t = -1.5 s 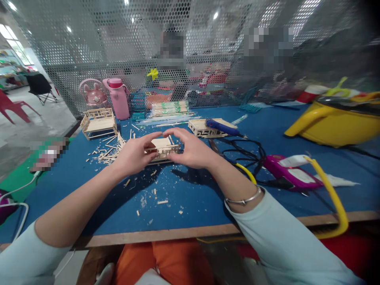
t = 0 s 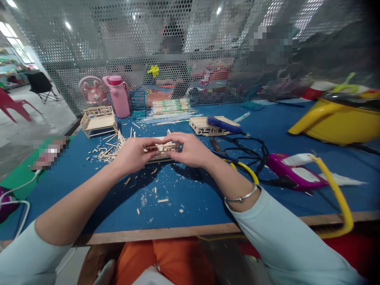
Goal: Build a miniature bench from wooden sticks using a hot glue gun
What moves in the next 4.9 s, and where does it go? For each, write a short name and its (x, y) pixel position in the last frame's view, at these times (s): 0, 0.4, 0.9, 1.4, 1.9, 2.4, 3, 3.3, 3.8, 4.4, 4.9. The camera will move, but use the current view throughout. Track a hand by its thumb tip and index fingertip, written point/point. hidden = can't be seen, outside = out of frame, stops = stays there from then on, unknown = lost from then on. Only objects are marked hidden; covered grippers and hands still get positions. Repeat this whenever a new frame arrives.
blue hot glue gun: (224, 125) (224, 125) (224, 125) (224, 125) (224, 125) (224, 125) (224, 125) (224, 125) (224, 125) (216, 123) (230, 110)
left hand: (157, 152)/(163, 144) (157, 152)/(162, 141) (159, 152)/(163, 133) (157, 153)/(163, 133) (155, 153)/(159, 131) (153, 153)/(159, 130) (154, 149)/(160, 143) (159, 150)/(163, 148) (155, 149)/(155, 149) (127, 136)/(132, 130) (142, 151)/(129, 153)
right hand: (170, 152)/(161, 146) (168, 151)/(163, 142) (160, 150)/(159, 147) (159, 151)/(158, 150) (158, 151)/(158, 150) (158, 150)/(158, 149) (161, 151)/(158, 150) (164, 150)/(159, 150) (172, 152)/(156, 145) (215, 132)/(215, 121) (221, 116)/(226, 117)

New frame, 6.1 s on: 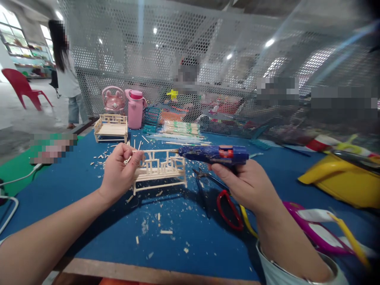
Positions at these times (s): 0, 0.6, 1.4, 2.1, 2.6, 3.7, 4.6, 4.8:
blue hot glue gun: (216, 154) (217, 155) (213, 160) (223, 154) (210, 158) (213, 161) (209, 166) (218, 168)
short wooden stick piece: (128, 160) (128, 159) (127, 160) (127, 160) (128, 162) (128, 162) (128, 165) (129, 168)
left hand: (141, 152)/(128, 160) (141, 152)/(128, 160) (140, 152)/(127, 160) (141, 151)/(128, 158) (142, 152)/(129, 160) (142, 153)/(128, 161) (145, 155)/(130, 165) (146, 159)/(131, 170)
right hand: (209, 162)/(199, 161) (210, 163)/(202, 160) (208, 169)/(201, 165) (215, 161)/(208, 163) (202, 165)/(194, 162) (205, 170)/(199, 169) (204, 175)/(198, 171) (214, 177)/(213, 179)

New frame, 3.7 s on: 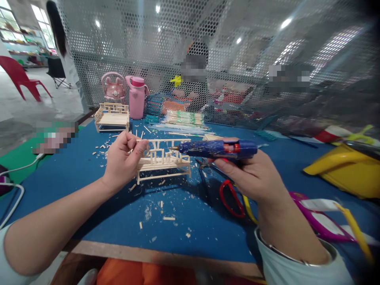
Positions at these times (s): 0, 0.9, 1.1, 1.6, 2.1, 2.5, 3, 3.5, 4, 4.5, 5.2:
miniature wooden stick bench: (163, 160) (165, 163) (166, 162) (167, 161) (168, 164) (168, 164) (168, 164) (168, 164) (168, 164) (166, 168) (162, 173)
blue hot glue gun: (221, 150) (216, 155) (226, 156) (246, 129) (224, 140) (235, 148) stops
short wooden stick piece: (131, 151) (132, 154) (132, 157) (135, 156) (146, 166) (159, 177) (181, 197) (179, 192) (175, 195) (184, 188) hidden
left hand: (146, 141)/(131, 150) (148, 144)/(133, 154) (150, 148)/(135, 159) (149, 149)/(137, 155) (146, 153)/(140, 158) (175, 169)/(180, 136) (187, 201)/(179, 156) (178, 193)/(179, 189) (174, 192)/(176, 174) (159, 159)/(158, 157) (161, 157)/(154, 138)
right hand: (212, 159)/(205, 158) (211, 164)/(204, 160) (222, 166)/(220, 169) (241, 138)/(249, 126) (228, 139)/(236, 126) (188, 163)/(177, 165) (180, 204)/(170, 198) (178, 196)/(179, 194) (176, 197)/(174, 200) (189, 183)/(182, 180) (174, 159)/(171, 160)

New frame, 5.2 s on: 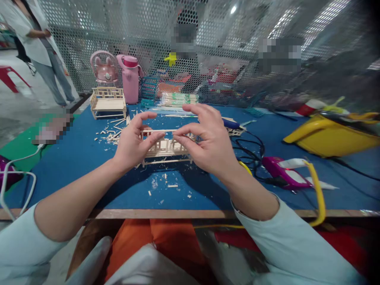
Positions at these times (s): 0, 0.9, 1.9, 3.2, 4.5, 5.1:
miniature wooden stick bench: (166, 148) (167, 148) (170, 138) (179, 136) (173, 136) (172, 136)
left hand: (164, 134)/(157, 117) (164, 135)/(158, 118) (159, 126)/(151, 121) (169, 155)/(175, 147) (170, 147)/(168, 148) (170, 145)/(166, 146)
right hand: (177, 134)/(174, 137) (170, 142)/(176, 115) (205, 140)/(206, 145) (176, 121)/(187, 124) (172, 125)/(180, 128) (172, 125)/(179, 128)

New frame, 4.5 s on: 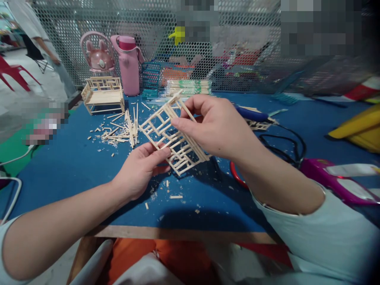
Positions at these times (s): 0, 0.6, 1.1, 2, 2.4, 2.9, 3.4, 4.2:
miniature wooden stick bench: (175, 135) (174, 134) (174, 132) (172, 116) (174, 131) (170, 131) stops
left hand: (172, 148)/(168, 150) (171, 146)/(166, 148) (173, 148)/(167, 149) (147, 119)/(152, 115) (159, 123)/(166, 122) (148, 125)/(149, 113) (150, 126)/(153, 120) (149, 128)/(152, 120)
right hand: (173, 120)/(184, 123) (173, 120)/(183, 124) (174, 114)/(186, 119) (186, 126)/(192, 125) (228, 110)/(223, 103) (184, 126)/(180, 123) (179, 128)/(177, 127) (177, 129)/(176, 119)

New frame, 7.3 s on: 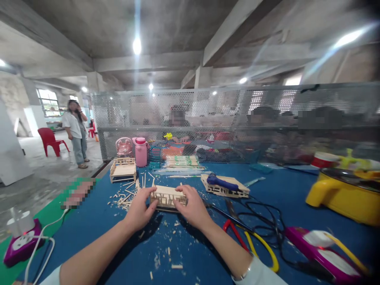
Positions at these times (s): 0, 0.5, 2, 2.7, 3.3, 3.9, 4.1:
left hand: (155, 201)/(157, 190) (154, 201)/(156, 190) (152, 200)/(152, 189) (154, 202)/(154, 190) (154, 202)/(154, 190) (165, 199)/(168, 191) (170, 198)/(171, 193)
right hand: (178, 201)/(175, 194) (182, 204)/(176, 189) (196, 186)/(194, 184) (174, 204)/(174, 199) (174, 201)/(173, 200) (174, 202)/(173, 188) (174, 201)/(173, 186)

